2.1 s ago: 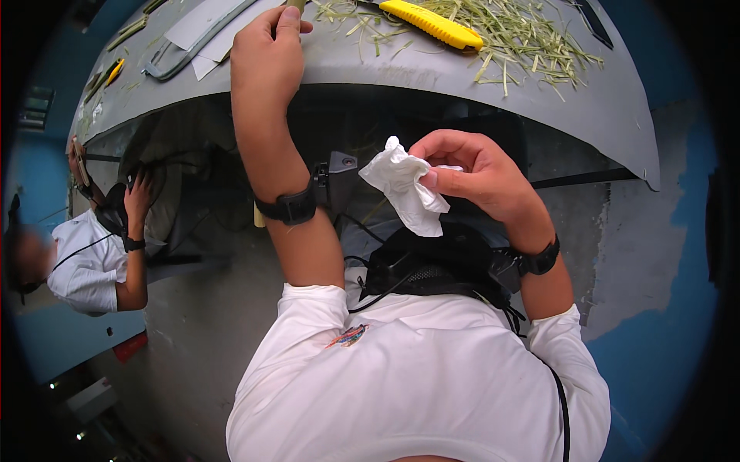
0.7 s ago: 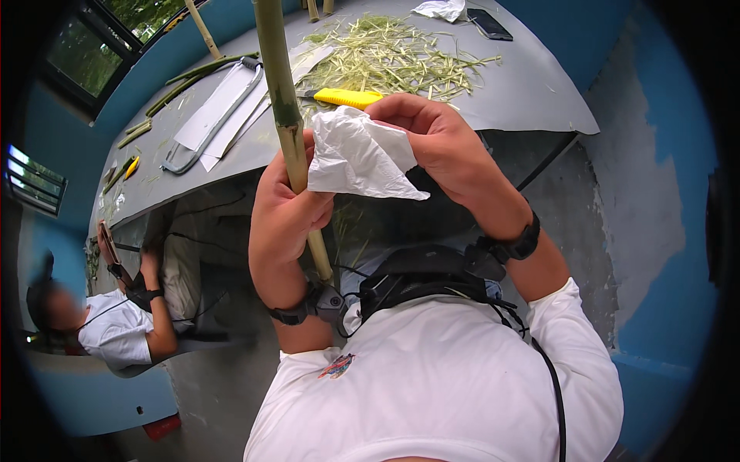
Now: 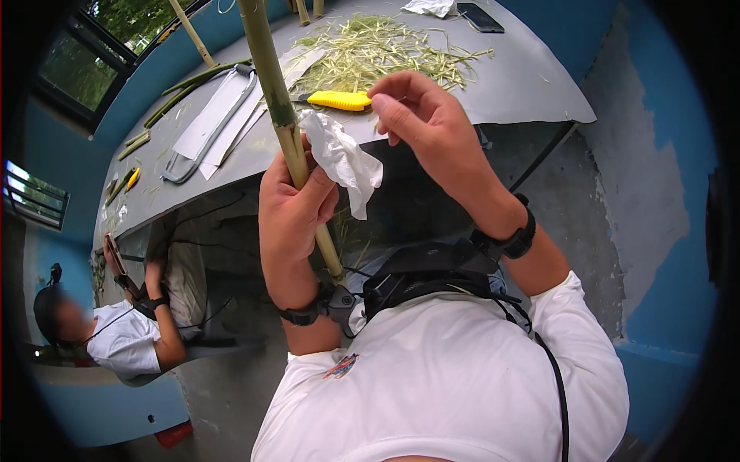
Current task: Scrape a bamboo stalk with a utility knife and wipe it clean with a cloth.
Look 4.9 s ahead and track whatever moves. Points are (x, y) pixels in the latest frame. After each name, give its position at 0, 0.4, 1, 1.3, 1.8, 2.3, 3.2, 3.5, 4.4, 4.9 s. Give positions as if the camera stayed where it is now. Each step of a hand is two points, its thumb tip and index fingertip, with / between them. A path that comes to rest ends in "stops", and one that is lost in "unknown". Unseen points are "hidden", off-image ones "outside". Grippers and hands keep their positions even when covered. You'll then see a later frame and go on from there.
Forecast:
long scraped bamboo stalk: (295, 156) (355, 154) (424, 219) (418, 188) (437, 197) (467, 212) (474, 211) (478, 214) (375, 155) (349, 158)
crumpled white tissue: (343, 159) (401, 165) (468, 238) (463, 206) (473, 230) (503, 241) (500, 244) (505, 247) (414, 171) (394, 169)
left hand: (330, 162)/(327, 145) (382, 178)/(379, 157) (453, 232)/(447, 206) (457, 215)/(446, 197) (471, 236)/(452, 214) (493, 252)/(481, 216) (492, 251)/(476, 225) (498, 255)/(479, 232) (400, 168)/(408, 170) (376, 184)/(376, 153)
right hand: (377, 104)/(368, 97) (464, 8)/outside (409, 31)/(389, 26) (420, 25)/(399, 28) (418, 33)/(397, 34) (420, 45)/(399, 48) (425, 54)/(409, 55) (432, 53)/(416, 54) (446, 155)/(432, 108) (411, 160)/(413, 139)

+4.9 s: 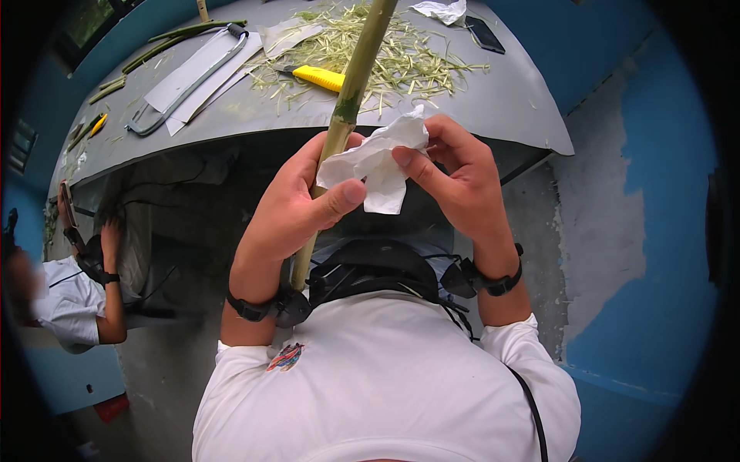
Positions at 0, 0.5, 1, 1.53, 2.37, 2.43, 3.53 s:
long scraped bamboo stalk: (335, 141) (315, 114) (178, 164) (169, 165) (168, 165) (164, 157) hidden
crumpled white tissue: (377, 162) (408, 135) (497, 116) hidden hidden hidden hidden
left hand: (360, 173)/(360, 142) (327, 118)/(337, 119) (172, 165)/(200, 159) (164, 170)/(191, 165) (161, 159)/(188, 156) (161, 161)/(188, 159) unknown
right hand: (396, 157)/(401, 137) (422, 147)/(412, 117) (531, 140)/(507, 62) unknown

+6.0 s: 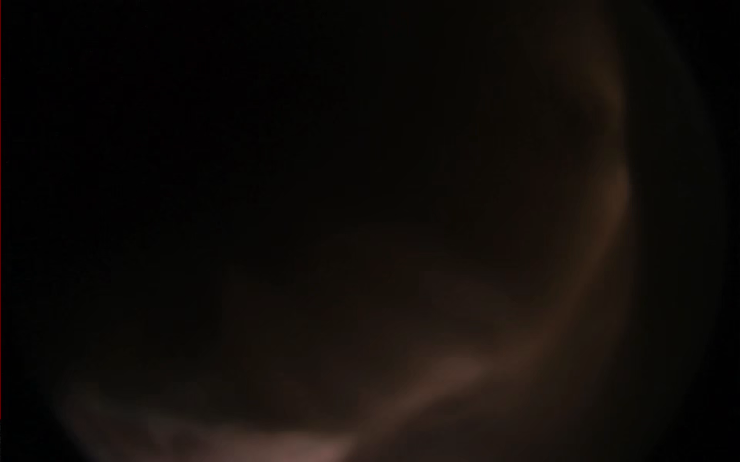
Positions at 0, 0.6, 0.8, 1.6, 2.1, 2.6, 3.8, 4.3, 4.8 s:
long scraped bamboo stalk: hidden (178, 276) (175, 277) (193, 249) (208, 241) (212, 235) (204, 250) (204, 258) hidden
left hand: (184, 289)/(205, 282) (174, 281)/(193, 273) (169, 284)/(188, 275) (189, 253)/(210, 245) (205, 243)/(229, 237) (210, 240)/(232, 234) (203, 255)/(225, 250) (203, 264)/(224, 260) (194, 277)/(214, 270)

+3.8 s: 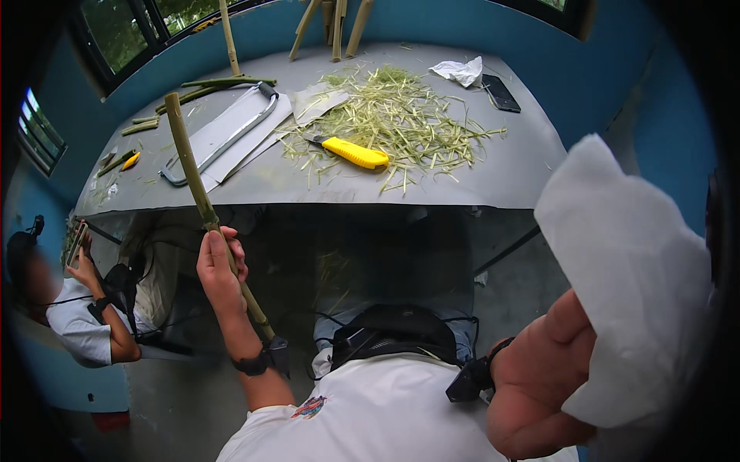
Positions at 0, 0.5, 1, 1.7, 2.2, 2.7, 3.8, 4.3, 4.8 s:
long scraped bamboo stalk: (213, 228) (209, 235) hidden hidden hidden hidden (195, 236) (189, 234) (184, 225)
crumpled white tissue: hidden hidden (409, 246) (348, 244) (308, 294) (360, 283) (527, 142) (508, 133) (508, 133)
left hand: (211, 231)/(232, 234) (207, 240)/(226, 242) (195, 249)/(214, 248) (193, 247)/(211, 245) (195, 237)/(213, 236) (183, 239)/(202, 237) (196, 245)/(215, 240) (189, 242)/(209, 235) unknown

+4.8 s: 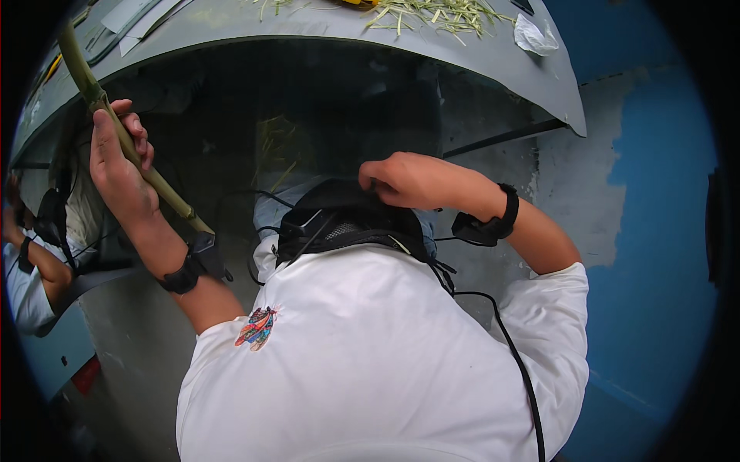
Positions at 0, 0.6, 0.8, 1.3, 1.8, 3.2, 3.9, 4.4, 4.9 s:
long scraped bamboo stalk: (97, 102) (90, 89) (89, 85) (90, 83) (92, 77) (89, 63) (66, 55) (163, 70) (185, 56)
large yellow utility knife: (356, 2) (356, 2) (356, 2) (356, 2) (356, 2) (356, 2) (356, 2) outside outside
right hand: (383, 191)/(374, 179) (370, 191)/(350, 178) (368, 184)/(344, 172) (383, 190)/(368, 187) (387, 189)/(358, 189) (395, 206)/(355, 173) (362, 93)/(341, 77) outside outside

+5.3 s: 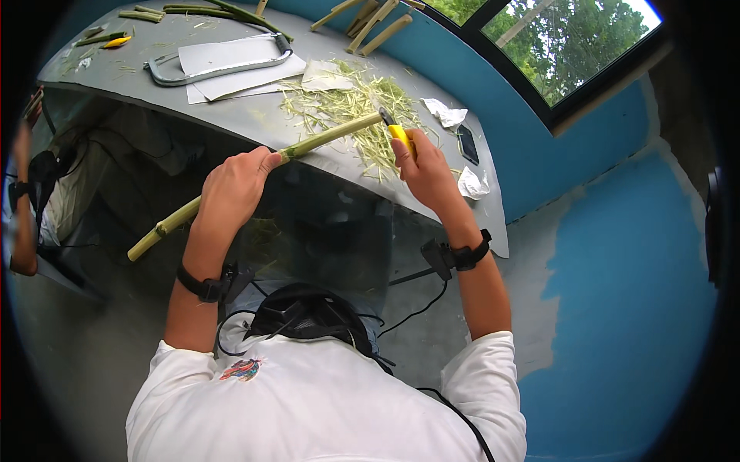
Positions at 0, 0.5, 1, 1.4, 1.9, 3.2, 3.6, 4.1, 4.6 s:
long scraped bamboo stalk: (275, 159) (276, 164) (279, 167) (277, 169) (323, 113) (311, 133) (307, 148) (295, 150) (293, 159)
large yellow utility knife: (400, 136) (376, 151) (422, 142) (366, 167) (409, 141) (406, 160) (406, 159) (360, 138) (356, 150)
left hand: (279, 155)/(260, 173) (283, 161)/(260, 177) (285, 163)/(261, 184) (285, 168)/(262, 184) (344, 127)/(324, 118) (300, 144)/(268, 147) (298, 170)/(277, 188) (294, 162)/(271, 190) (296, 167)/(265, 185)
right hand: (393, 143)/(403, 148) (364, 155)/(390, 164) (411, 138)/(431, 156) (352, 166)/(381, 179) (393, 134)/(404, 158) (391, 155)/(399, 169) (392, 157)/(402, 168) (341, 130)/(365, 156) (337, 141)/(360, 164)

